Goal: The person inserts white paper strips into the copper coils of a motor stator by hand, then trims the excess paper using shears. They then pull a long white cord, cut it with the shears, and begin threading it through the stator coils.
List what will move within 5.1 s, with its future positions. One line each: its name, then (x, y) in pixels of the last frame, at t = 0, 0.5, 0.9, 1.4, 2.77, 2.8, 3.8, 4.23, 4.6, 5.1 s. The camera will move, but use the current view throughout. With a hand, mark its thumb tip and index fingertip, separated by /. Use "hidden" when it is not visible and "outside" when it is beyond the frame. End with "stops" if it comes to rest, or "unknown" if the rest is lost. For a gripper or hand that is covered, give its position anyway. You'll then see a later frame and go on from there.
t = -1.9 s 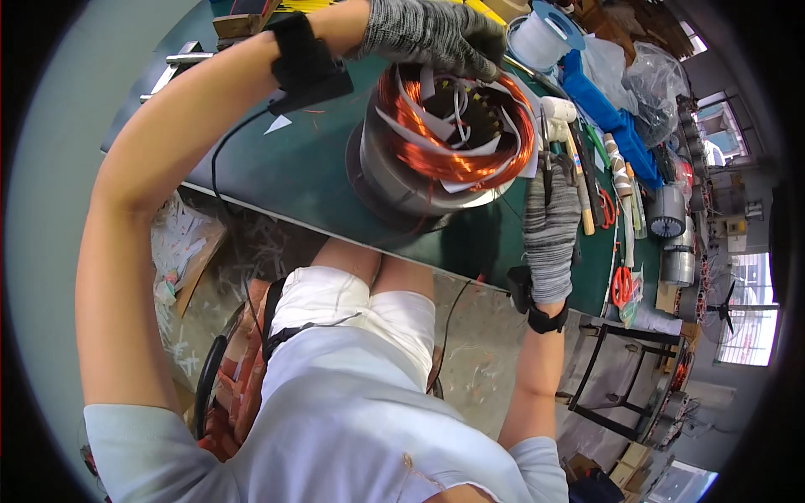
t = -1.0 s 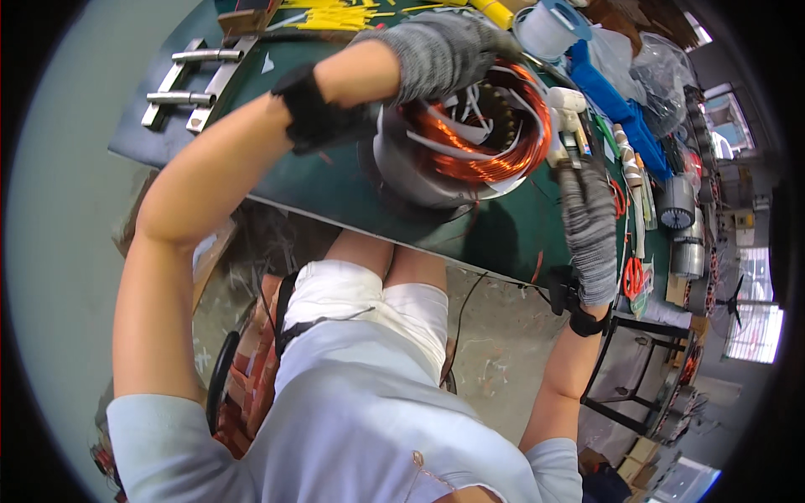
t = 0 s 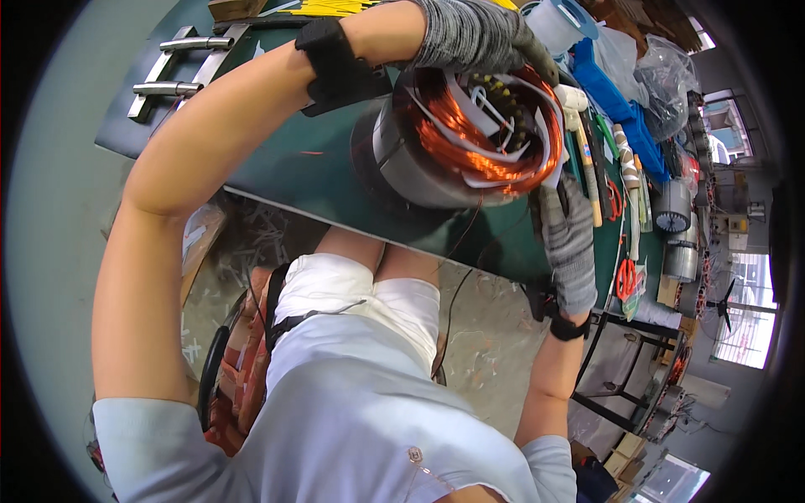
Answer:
motor stator with copper coils: (468, 136) (472, 123) (475, 141) (448, 108) (438, 112) (438, 113) (450, 118) (446, 102) (449, 107) (448, 109)
large red-handled shears: hidden hidden hidden hidden (535, 183) (534, 182) (548, 195) (539, 218) (548, 215) (539, 225)
black-handled pliers: (561, 195) (574, 187) (563, 181) (558, 205) (574, 214) stops
left hand: (504, 71)/(553, 78) (523, 49)/(525, 44) (526, 74)/(547, 72) (511, 12)/(520, 11) (498, 44)/(497, 46) (499, 45)/(497, 47) (536, 71)/(557, 52) (548, 170)/(554, 129) (533, 167)/(544, 141) (527, 179)/(538, 156)
right hand: (545, 206)/(544, 183) (556, 199)/(564, 180) (544, 171)/(548, 151) (553, 222)/(557, 212) (529, 176)/(539, 141) (530, 174)/(537, 140) (546, 199)/(565, 159) (535, 204)/(558, 165) (543, 216)/(572, 175) (532, 234)/(559, 186)

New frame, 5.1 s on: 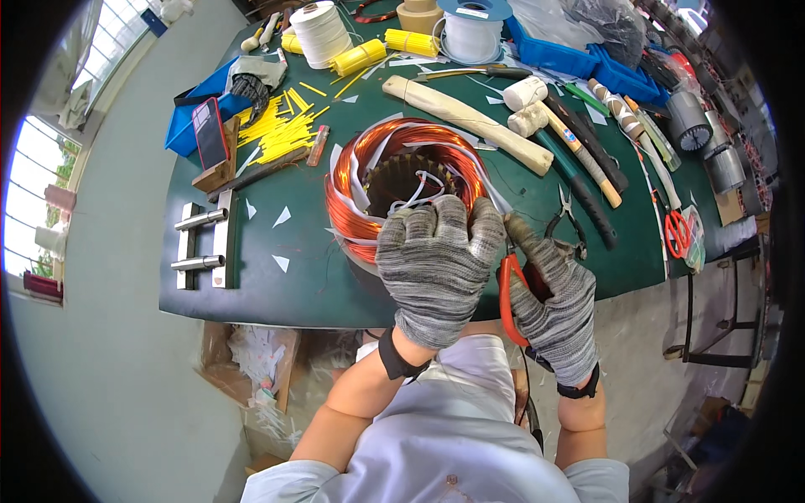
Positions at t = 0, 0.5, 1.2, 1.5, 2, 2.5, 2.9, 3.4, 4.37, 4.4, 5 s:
motor stator with copper coils: (405, 191) (416, 190) (442, 185) (439, 182) (441, 190) (425, 189) (435, 186) (424, 191) (438, 194) (429, 195) (424, 188)
large red-handled shears: (512, 270) (527, 245) (532, 163) (501, 168) (559, 238) (522, 269) (535, 208) (546, 201) (493, 170) (479, 171) (583, 214)
left hand: (480, 233)/(477, 208) (482, 235)/(483, 207) (499, 237)/(507, 211) (497, 233)/(503, 202) outside (491, 234)/(484, 200) (491, 238)/(490, 211) (480, 254)/(479, 222) (498, 244)/(500, 201) (492, 243)/(493, 200) (473, 253)/(481, 219)
right hand: (510, 281)/(517, 221) (530, 249)/(525, 189) (548, 159)/(501, 137) (529, 154)/(468, 128) (544, 250)/(557, 193) (507, 245)/(521, 195) (542, 208)/(514, 168) (571, 210)/(526, 170) (492, 170)/(469, 148) (478, 171)/(454, 150) (566, 227)/(578, 162)

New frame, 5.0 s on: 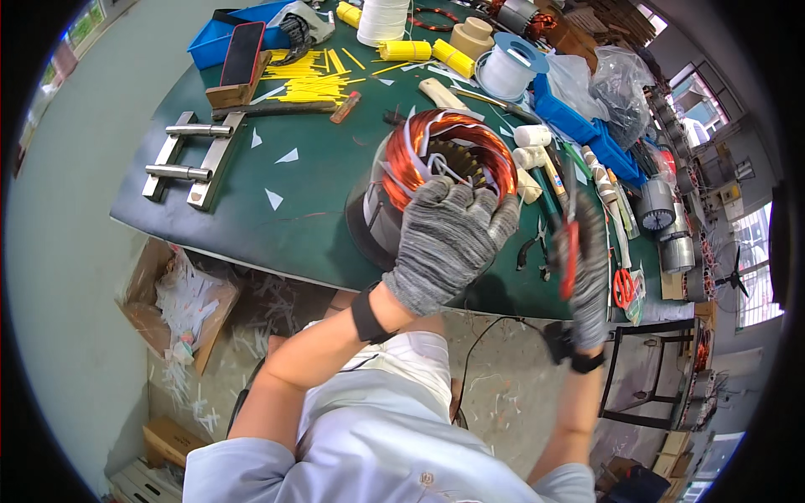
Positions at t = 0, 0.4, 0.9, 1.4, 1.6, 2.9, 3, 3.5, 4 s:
motor stator with copper coils: (443, 176) (438, 188) (438, 196) (427, 197) (435, 201) (440, 187) (440, 185) (448, 188) (447, 187)
large red-handled shears: (571, 233) (522, 242) (528, 244) (509, 242) (528, 220) (537, 297) (533, 277) (551, 218) (537, 158)
left hand: (489, 232)/(506, 206) (466, 128)/(467, 110) (477, 132)/(482, 126) (469, 132)/(481, 131) (492, 139)/(512, 121) (489, 234)/(496, 202) (489, 234)/(498, 201) (490, 238)/(506, 212) (503, 238)/(505, 211)
right hand: (556, 239)/(577, 195) (510, 242)/(521, 204) (513, 245)/(529, 211) (498, 240)/(514, 202) (525, 228)/(530, 186) (530, 302)/(548, 258) (521, 284)/(538, 241) (560, 243)/(546, 192) (557, 173)/(516, 145)

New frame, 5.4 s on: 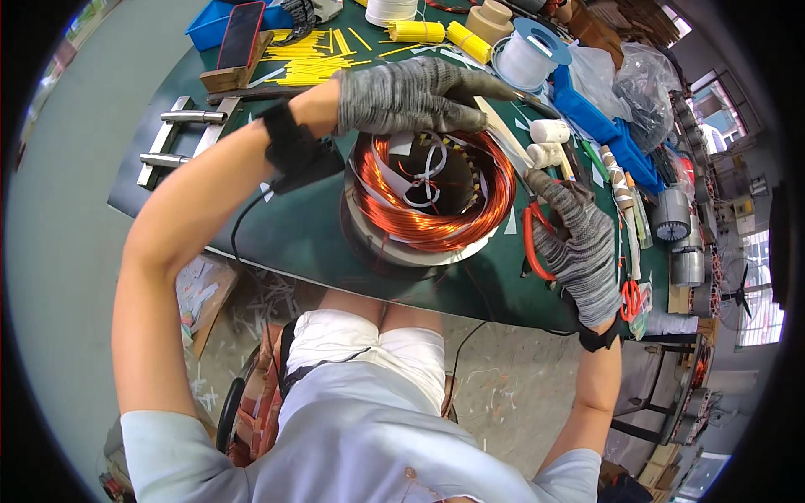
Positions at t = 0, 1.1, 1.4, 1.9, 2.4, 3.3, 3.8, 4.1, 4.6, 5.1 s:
motor stator with copper coils: (428, 186) (432, 173) (435, 172) (418, 159) (436, 177) (426, 177) (422, 155) (428, 162) stops
large red-handled shears: (536, 216) (563, 150) (548, 153) (583, 199) (494, 259) (495, 245) (513, 237) (539, 220) (567, 126) (535, 125)
left hand: (485, 124)/(507, 100) (496, 232)/(517, 205) (503, 234)/(518, 205) (476, 231)/(483, 169) (440, 181)/(438, 152) (462, 113)/(482, 114) (474, 196)/(469, 148) (505, 202)/(488, 165) (502, 209)/(508, 176) (495, 201)/(498, 174)
right hand: (538, 222)/(538, 176) (586, 166)/(547, 138) (574, 165)/(536, 133) (576, 209)/(575, 148) (474, 259)/(503, 222) (488, 250)/(512, 217) (509, 250)/(523, 204) (537, 233)/(544, 185) (574, 145)/(555, 123) (549, 144)/(523, 118)

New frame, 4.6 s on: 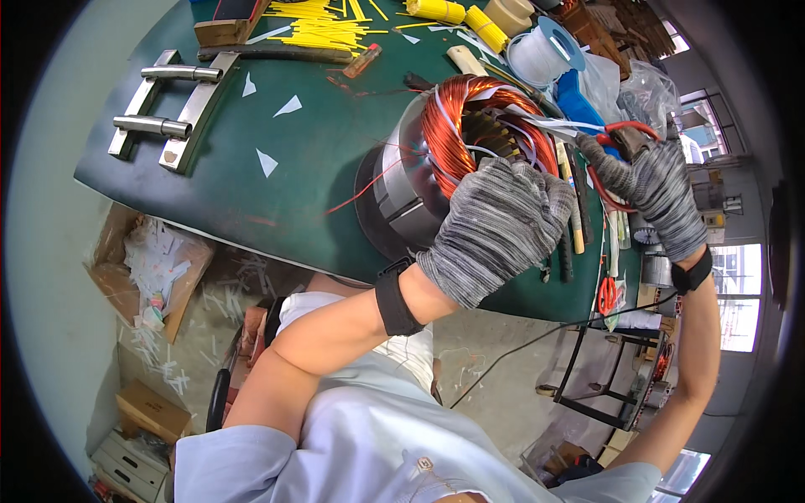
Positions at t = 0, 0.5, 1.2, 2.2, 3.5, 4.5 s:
large red-handled shears: (597, 145) (572, 137) (530, 244) (539, 230) (592, 190) (572, 165)
left hand: (535, 213)/(547, 185) (529, 205)/(539, 181) (524, 105)/(520, 98) (503, 105)/(502, 97) (526, 218)/(552, 194) (519, 206)/(548, 187)
right hand: (600, 163)/(588, 139) (583, 159)/(561, 128) (507, 241)/(518, 215) (516, 239)/(536, 208) (589, 200)/(574, 158) (563, 133)/(552, 119)

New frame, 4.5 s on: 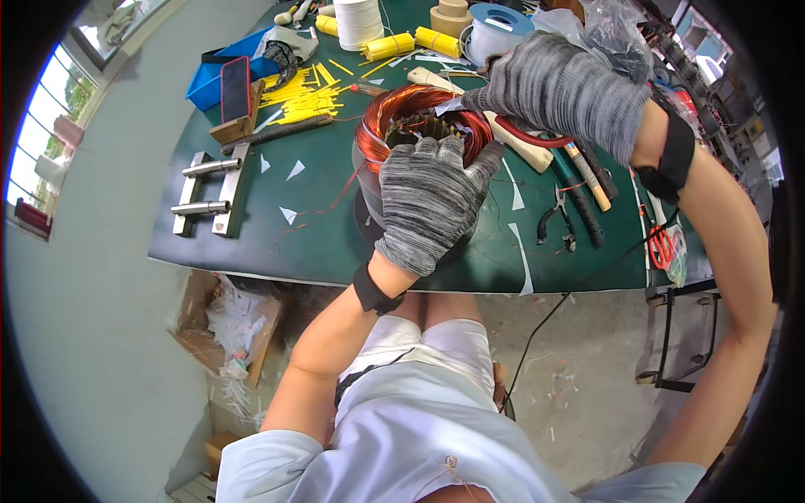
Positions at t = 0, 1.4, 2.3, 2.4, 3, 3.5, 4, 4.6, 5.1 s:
motor stator with copper coils: (421, 151) (418, 160) (434, 159) (448, 163) (429, 161) (403, 158) (425, 157) stops
large red-handled shears: (503, 118) (544, 175) stops
left hand: (477, 178)/(494, 150) (422, 99)/(452, 91) (395, 89)/(428, 83) (423, 172)/(435, 132) (392, 191)/(421, 149) (401, 128)/(424, 105) (380, 82)/(392, 71) (423, 149)/(415, 148) (420, 67)/(430, 53)
right hand: (497, 95)/(489, 89) (520, 133)/(516, 142) (529, 245)/(534, 234) (531, 257)/(540, 243) (601, 293)/(614, 281) (554, 332)/(581, 310) (498, 288)/(510, 278) (487, 299)/(495, 278) (457, 324)/(455, 317)

